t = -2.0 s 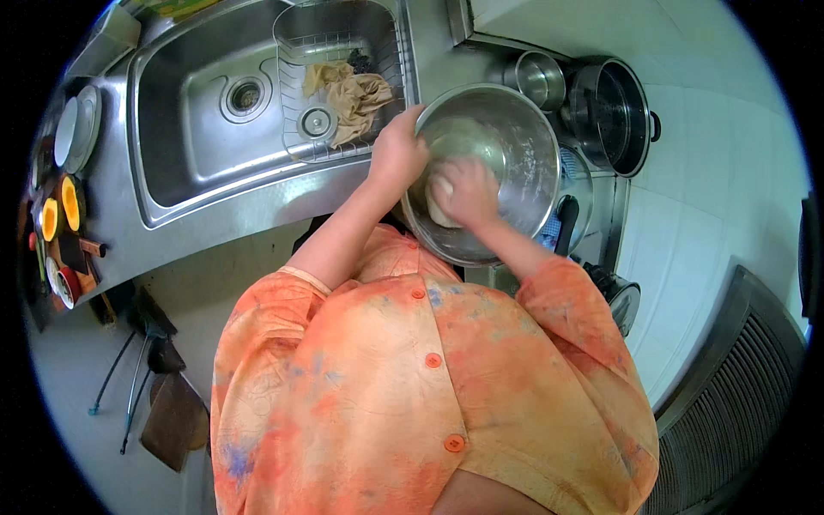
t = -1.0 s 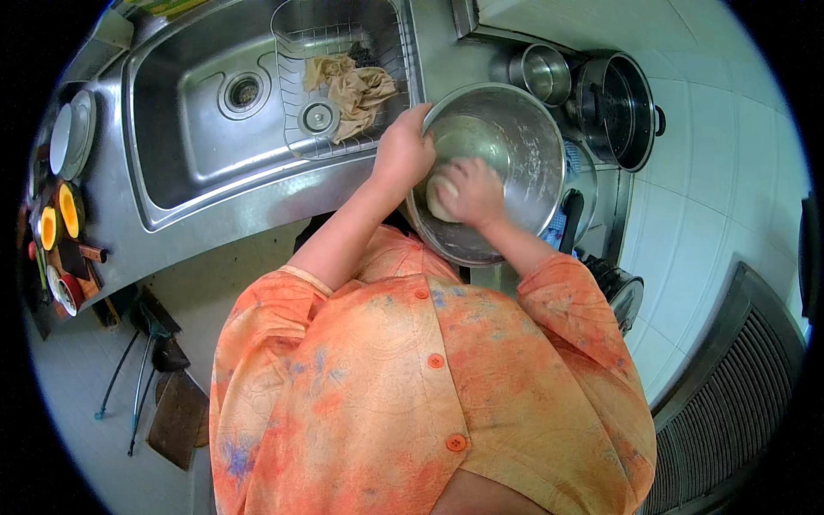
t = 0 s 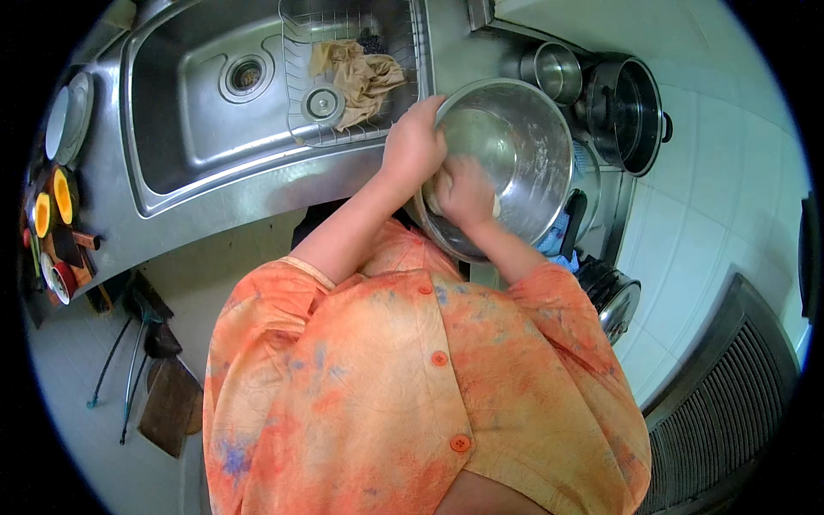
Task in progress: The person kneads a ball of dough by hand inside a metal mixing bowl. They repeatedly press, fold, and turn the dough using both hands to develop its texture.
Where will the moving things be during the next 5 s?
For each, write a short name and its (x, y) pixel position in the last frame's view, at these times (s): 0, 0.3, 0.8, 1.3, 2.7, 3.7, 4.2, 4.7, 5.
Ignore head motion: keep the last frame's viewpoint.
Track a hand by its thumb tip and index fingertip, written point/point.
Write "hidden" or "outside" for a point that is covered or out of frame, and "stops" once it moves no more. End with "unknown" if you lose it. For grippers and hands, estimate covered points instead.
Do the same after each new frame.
large steel mixing bowl: (494, 169) (496, 168) (495, 174) (497, 171) (493, 174) (496, 179) (491, 187) stops
ball of white dough: (460, 196) (467, 166) (454, 202) (458, 175) (484, 178) (463, 185) (456, 216) (463, 178) (456, 211)
left hand: (435, 126)/(440, 97) (438, 123)/(441, 96) (438, 131)/(442, 104) (436, 124)/(441, 96) (436, 125)/(439, 99) (441, 130)/(444, 106) (438, 136)/(445, 111) stops
right hand: (437, 175)/(444, 164) (479, 102)/(482, 110) (436, 183)/(444, 164) (467, 125)/(475, 119) (486, 167)/(498, 141) (467, 120)/(469, 133) (438, 205)/(440, 193) (464, 128)/(466, 130) (460, 206)/(468, 190)

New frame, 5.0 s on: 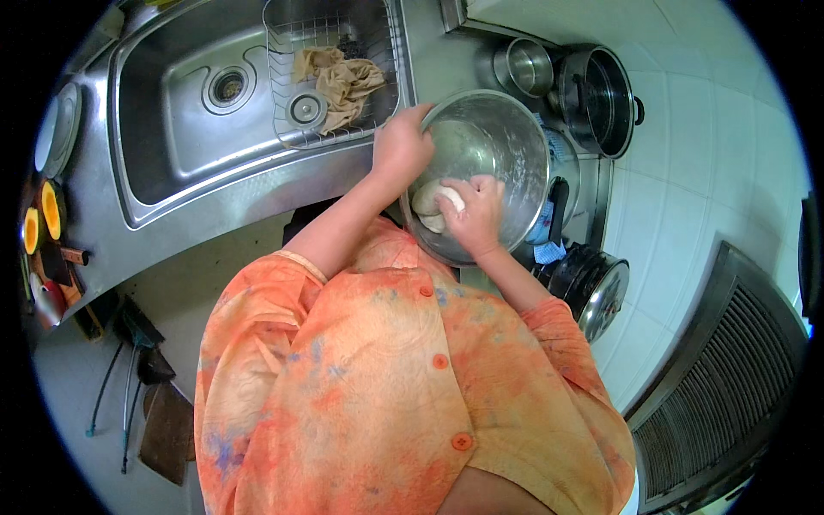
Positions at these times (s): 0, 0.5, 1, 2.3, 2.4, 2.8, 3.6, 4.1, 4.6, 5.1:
large steel mixing bowl: (475, 176) (475, 175) (478, 172) (479, 167) (478, 169) (471, 166) (459, 165) (459, 170) stops
ball of white dough: (442, 205) (449, 171) (443, 207) (438, 183) (443, 172) (440, 196) (431, 172) (436, 186) (419, 186) (432, 176)
left hand: (427, 130)/(430, 108) (425, 133)/(431, 108) (430, 130)/(432, 108) (422, 127)/(423, 104) (425, 128)/(423, 106) (412, 125)/(411, 106) (403, 121)/(405, 102) (401, 130)/(403, 108) (404, 124)/(404, 106) (404, 131)/(405, 113)
right hand: (445, 199)/(451, 183) (451, 119)/(456, 120) (427, 204)/(436, 191) (430, 139)/(437, 141) (450, 112)/(452, 123) (420, 192)/(427, 177) (423, 136)/(421, 141) (397, 164)/(408, 156) (426, 168)/(435, 165) (458, 130)/(454, 136)

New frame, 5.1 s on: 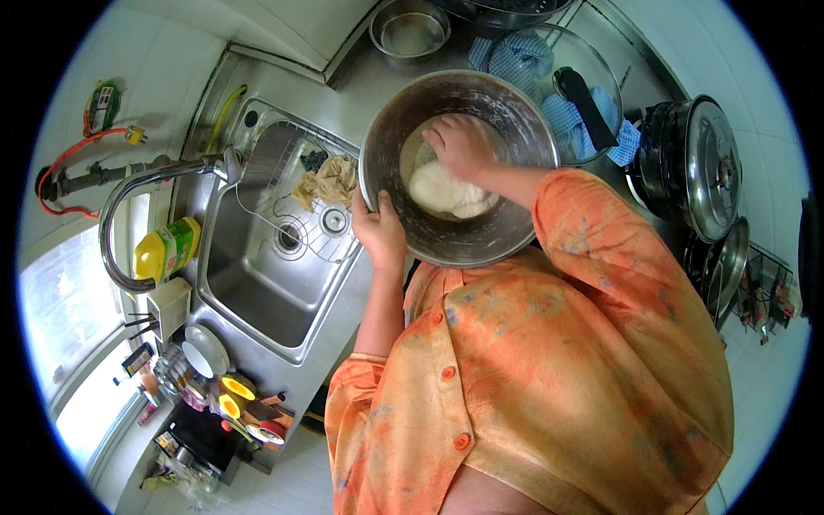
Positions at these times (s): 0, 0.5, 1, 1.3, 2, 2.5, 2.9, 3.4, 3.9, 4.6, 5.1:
large steel mixing bowl: (458, 169) (457, 166) (459, 166) (458, 164) (459, 161) (459, 165) (450, 158) (424, 151) (401, 136) (384, 122) (391, 120)
ball of white dough: (451, 185) (456, 213) (445, 182) (443, 183) (446, 169) (441, 180) (429, 175) (420, 192) (394, 164) (377, 146) (391, 157)
left hand: (383, 192)/(372, 179) (382, 192)/(370, 180) (385, 191)/(374, 179) (384, 187)/(371, 173) (384, 186)/(371, 171) (389, 191)/(377, 177) (377, 182)/(363, 169) (355, 187)/(342, 175) (337, 180)/(326, 174) (321, 169)/(309, 162) (331, 169)/(317, 160)
right hand: (428, 136)/(437, 136) (429, 209)/(445, 208) (408, 137)/(421, 140) (432, 202)/(432, 154) (428, 140)/(435, 112) (404, 153)/(410, 140) (392, 144)/(400, 134) (397, 181)/(393, 168) (359, 148)/(366, 143) (330, 130)/(341, 127) (363, 170)/(364, 155)

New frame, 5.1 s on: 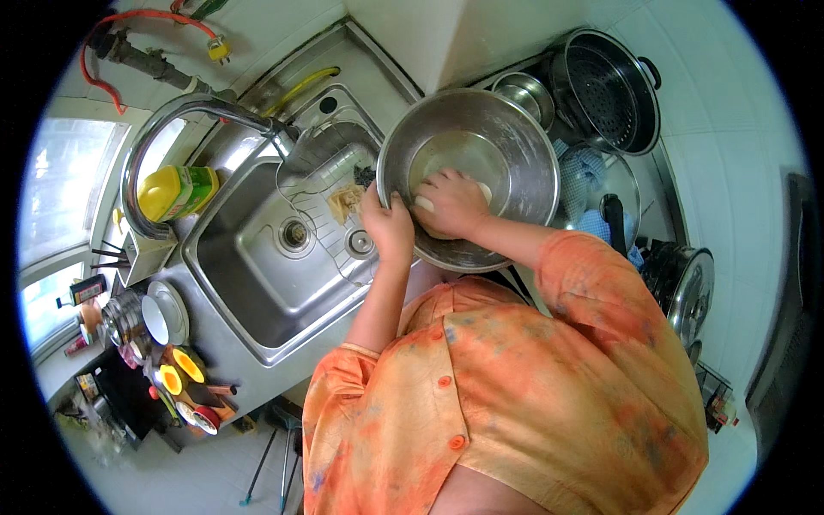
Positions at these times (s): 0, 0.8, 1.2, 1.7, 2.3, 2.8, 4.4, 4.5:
large steel mixing bowl: (467, 179) (464, 176) (470, 179) (468, 175) (469, 177) (470, 173) (484, 175) (481, 176)
ball of white dough: (449, 210) (462, 223) (456, 207) (450, 205) (443, 201) (453, 211) (468, 191) (466, 194)
left hand: (393, 196)/(382, 181) (390, 191)/(381, 176) (396, 196)/(385, 180) (395, 189)/(383, 175) (395, 190)/(383, 175) (395, 185)/(384, 171) (410, 180)/(399, 163) (409, 181)/(398, 163)
right hand: (420, 210)/(424, 196) (443, 228)/(448, 209) (419, 199)/(427, 190) (425, 186)/(437, 183) (408, 165)/(416, 158) (447, 230)/(439, 191) (436, 166)/(443, 151) (432, 168)/(441, 152)

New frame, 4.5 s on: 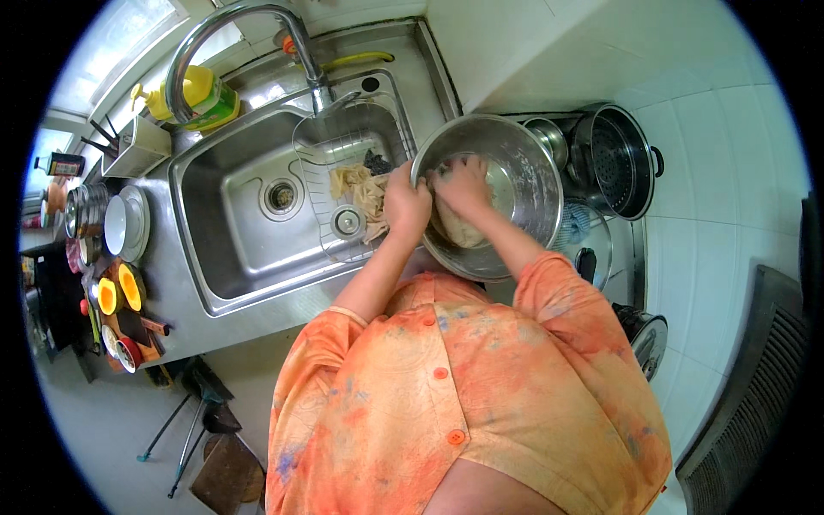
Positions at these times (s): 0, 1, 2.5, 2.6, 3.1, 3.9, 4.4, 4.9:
ball of white dough: (462, 212) (475, 226) (459, 230) (453, 226) (453, 226) (457, 222) (480, 187) (471, 185)
right hand: (440, 178)/(452, 167) (467, 205)/(478, 194) (437, 227)/(444, 214) (432, 206)/(443, 199) (441, 212)/(447, 204) (437, 197)/(442, 191) (481, 213)/(493, 182) (451, 182)/(471, 156)

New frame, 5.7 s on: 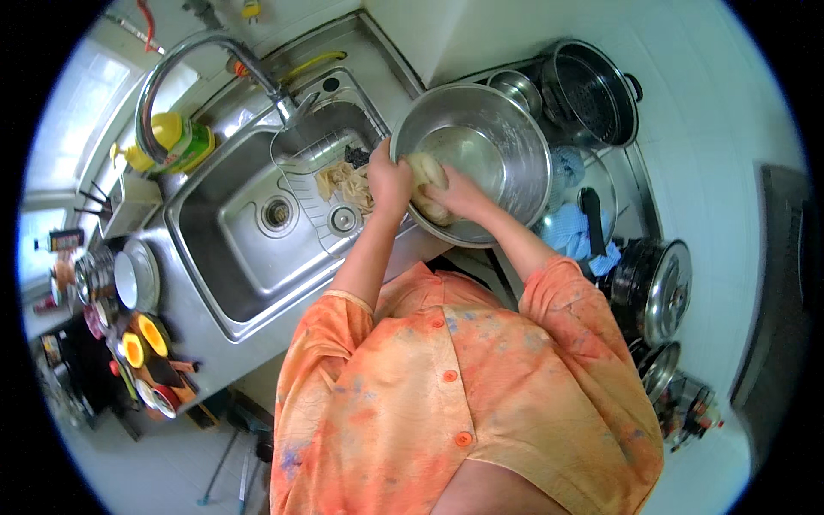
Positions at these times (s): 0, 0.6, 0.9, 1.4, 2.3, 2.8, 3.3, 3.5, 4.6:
large steel mixing bowl: (471, 165) (471, 165) (457, 163) (464, 166) (462, 173) (461, 180) stops
ball of white dough: (429, 188) (456, 190) (453, 194) (445, 194) (466, 206) (458, 209) (459, 204) (468, 217) (453, 217)
left hand: (401, 157)/(393, 138) (402, 151)/(385, 127) (451, 171)/(436, 134) (463, 151)/(441, 160) (476, 177)/(464, 171) (481, 186)/(470, 179) (480, 172)/(457, 172) (482, 207)/(469, 195) (470, 181)/(455, 186)
right hand: (422, 192)/(441, 162) (532, 170)/(558, 159) (524, 177)/(534, 170) (518, 187)/(529, 171) (515, 193)/(527, 178) (515, 196)/(526, 182) stops

